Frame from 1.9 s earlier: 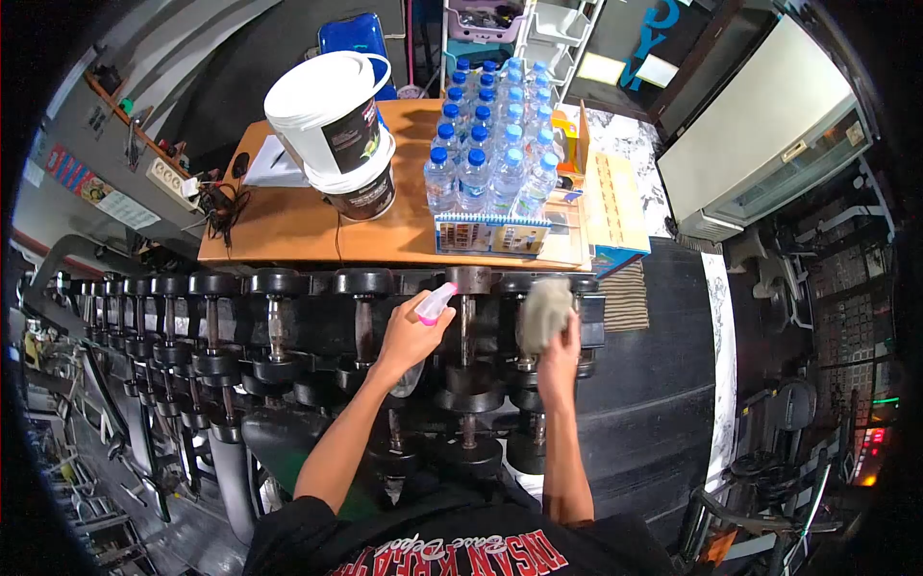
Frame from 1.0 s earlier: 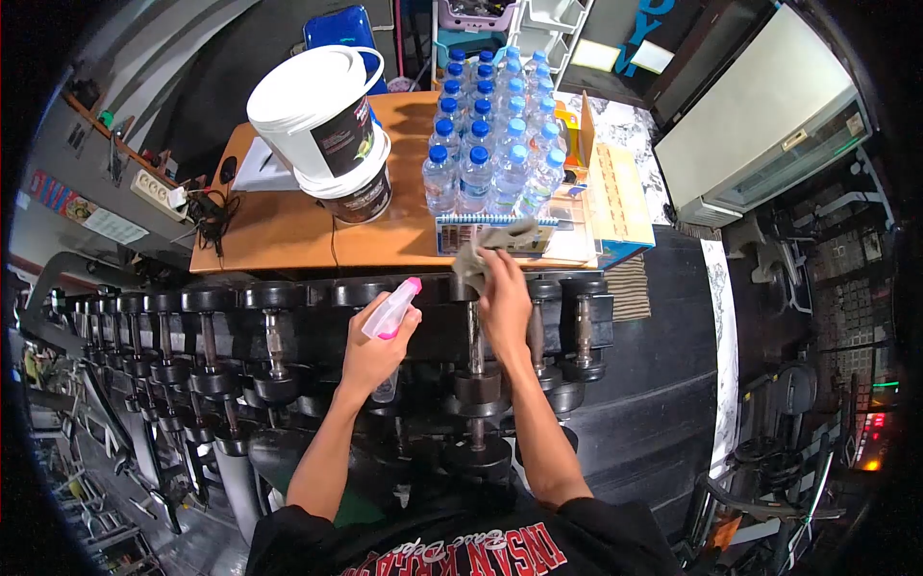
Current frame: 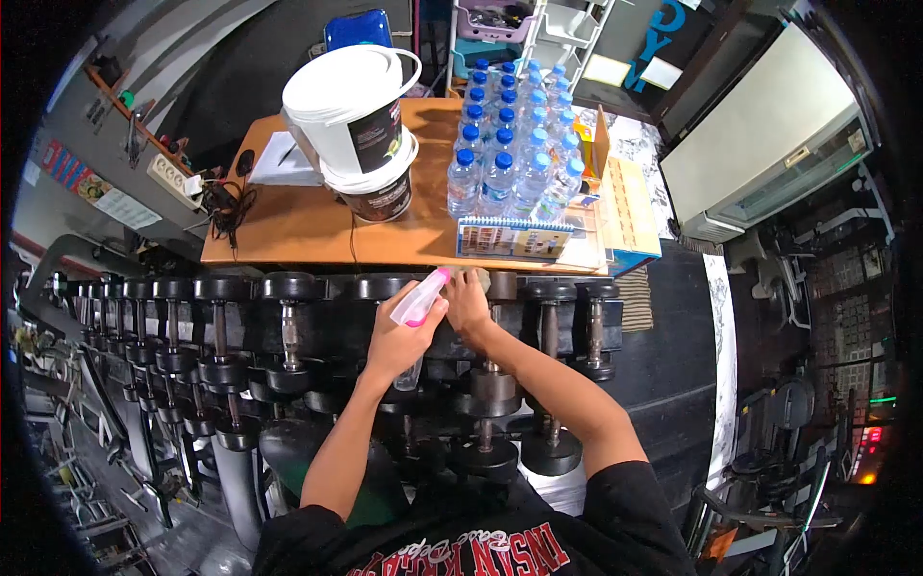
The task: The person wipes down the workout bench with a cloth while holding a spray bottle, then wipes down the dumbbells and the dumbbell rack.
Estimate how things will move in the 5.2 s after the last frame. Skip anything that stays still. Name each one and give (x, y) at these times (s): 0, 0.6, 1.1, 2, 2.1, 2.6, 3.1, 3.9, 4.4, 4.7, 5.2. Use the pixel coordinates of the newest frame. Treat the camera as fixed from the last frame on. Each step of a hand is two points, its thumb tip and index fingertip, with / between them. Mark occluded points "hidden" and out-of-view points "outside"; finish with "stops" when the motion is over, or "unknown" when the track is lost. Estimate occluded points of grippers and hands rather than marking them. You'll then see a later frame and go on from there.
clear spray bottle with pink nozzle: (414, 320) (415, 315) (420, 313) (418, 314) (418, 315) (418, 312) (420, 315) (455, 383) (461, 418) (466, 411) (448, 428)
grey-beige cloth: (476, 278) (470, 265) (487, 263) (520, 333) (527, 321) (477, 318) (484, 307) (578, 380) (592, 384) (591, 381) (486, 333)
left hand: (442, 302)/(440, 298) (443, 298)/(436, 295) (447, 297)/(443, 297) (447, 299)/(441, 298) (446, 299)/(441, 298) (444, 298)/(440, 295) (449, 301)/(445, 295) (477, 365)/(474, 358) (478, 406)/(471, 403) (485, 391)/(476, 391) (467, 414)/(463, 414)
right hand: (447, 303)/(449, 292) (488, 261)/(480, 256) (499, 250)/(482, 247) (533, 337)/(522, 326) (530, 329)/(523, 318) (486, 323)/(479, 310) (504, 313)/(493, 301) (591, 392)/(595, 368) (603, 395)/(608, 372) (596, 390)/(603, 367) (499, 362)/(488, 346)

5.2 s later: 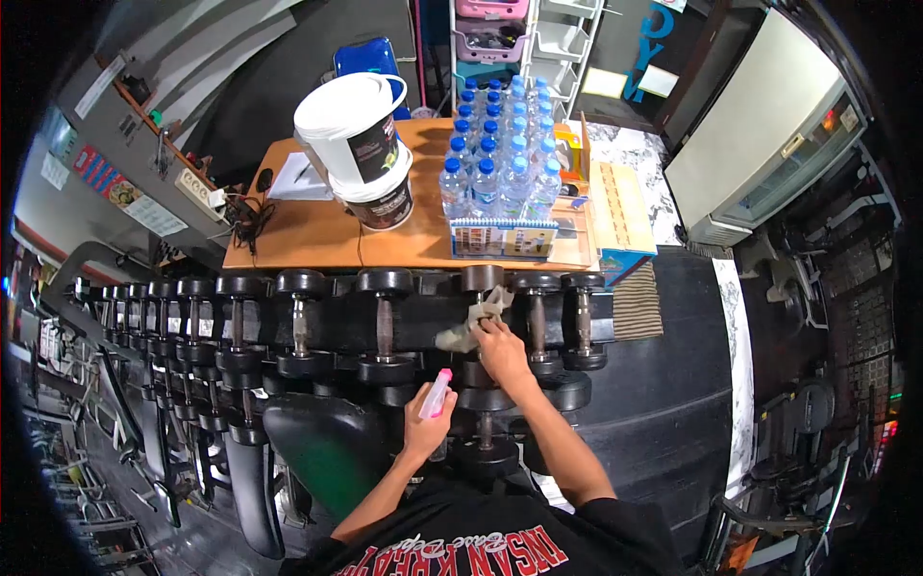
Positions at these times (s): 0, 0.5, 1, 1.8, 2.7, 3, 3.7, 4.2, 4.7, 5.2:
clear spray bottle with pink nozzle: (434, 405) (434, 413) (428, 418) (424, 424) (416, 431) (420, 432) (427, 442) (425, 442) (416, 450) (420, 449)
grey-beige cloth: (475, 321) (451, 305) (451, 344) (488, 372) (483, 373) (490, 391) (496, 388) (486, 402) (464, 386) (502, 397)
left hand: (452, 392)/(449, 393) (452, 400)/(448, 398) (447, 404)/(444, 402) (442, 410)/(439, 410) (432, 415)/(431, 412) (437, 414)/(436, 416) (445, 427)/(444, 429) (442, 426)/(441, 426) (433, 433)/(433, 433) (441, 434)/(439, 435)
right hand: (487, 349)/(476, 334) (475, 315)/(464, 304) (474, 350)/(466, 340) (506, 407)/(501, 388) (494, 403)/(482, 389) (503, 423)/(496, 401) (503, 385)/(500, 376) (496, 403)/(485, 393) (473, 383)/(463, 373) (508, 401)/(500, 389)

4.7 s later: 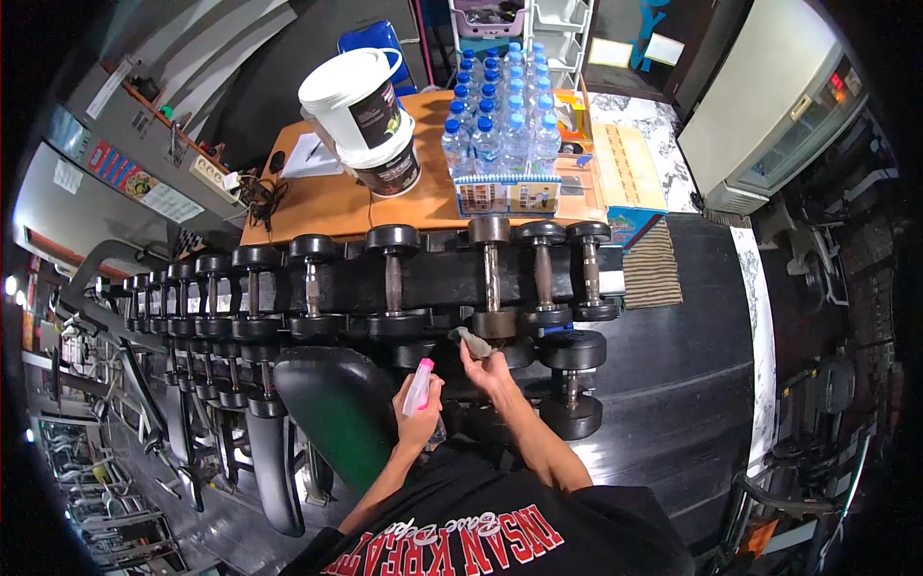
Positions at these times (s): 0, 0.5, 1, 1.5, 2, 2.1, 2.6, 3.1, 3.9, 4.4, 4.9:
clear spray bottle with pink nozzle: (420, 399) (424, 399) (450, 418) (467, 425) (467, 433) (463, 441) (467, 452) (453, 452) (466, 439) (464, 436) (457, 439)
grey-beige cloth: (475, 343) (512, 351) (588, 395) (573, 445) (534, 349) (489, 352) (469, 351) (523, 355) (539, 349) (540, 340) hidden
left hand: (437, 381)/(437, 382) (445, 383)/(444, 384) (469, 408)/(468, 402) (482, 417)/(471, 410) (481, 422)/(478, 420) (476, 433)/(474, 431) (482, 445)/(481, 440) (469, 443)/(467, 438) (482, 432)/(481, 428) (478, 430)/(477, 424) (472, 433)/(471, 429)
right hand: (483, 339)/(473, 329) (517, 355)/(510, 343) (598, 403)/(590, 388) (590, 448)/(576, 436) (530, 369)/(532, 358) (501, 364)/(496, 352) (463, 372)/(465, 369) (535, 359)/(532, 352) (533, 360)/(536, 351) (524, 323)/(525, 321) (540, 322)/(541, 320)

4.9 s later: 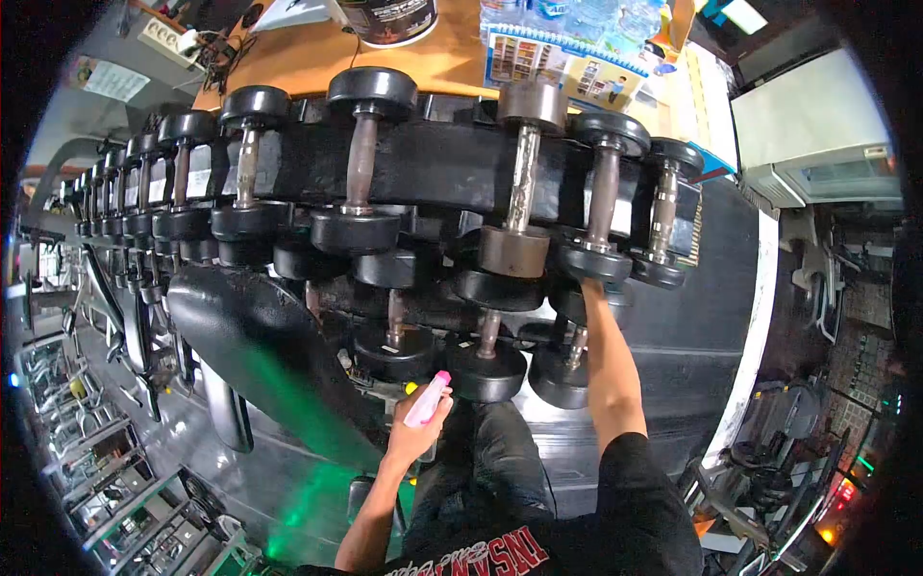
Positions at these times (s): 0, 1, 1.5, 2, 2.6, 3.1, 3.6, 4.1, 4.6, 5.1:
clear spray bottle with pink nozzle: (427, 405) (430, 420) (424, 420) (416, 422) (420, 428) (417, 439) (424, 446) (429, 468) (420, 477) (416, 477)
grey-beige cloth: hidden hidden hidden hidden (451, 260) (467, 261) (533, 338) (519, 316) (449, 299) (527, 331)
left hand: (448, 401)/(447, 392) (452, 417)/(448, 410) (444, 415)/(440, 409) (436, 418)/(434, 412) (439, 421)/(437, 413) (437, 433)/(434, 425) (446, 443)/(445, 435) (450, 464)/(449, 458) (439, 470)/(440, 466) (438, 471)/(437, 466)
right hand: (561, 252)/(561, 249) (563, 241)/(563, 237) (528, 239)/(529, 234) (518, 232)/(518, 226) (469, 263)/(462, 255) (491, 277)/(480, 265) (543, 341)/(535, 338) (527, 313)/(533, 300) (465, 287)/(459, 278) (550, 324)/(547, 318)

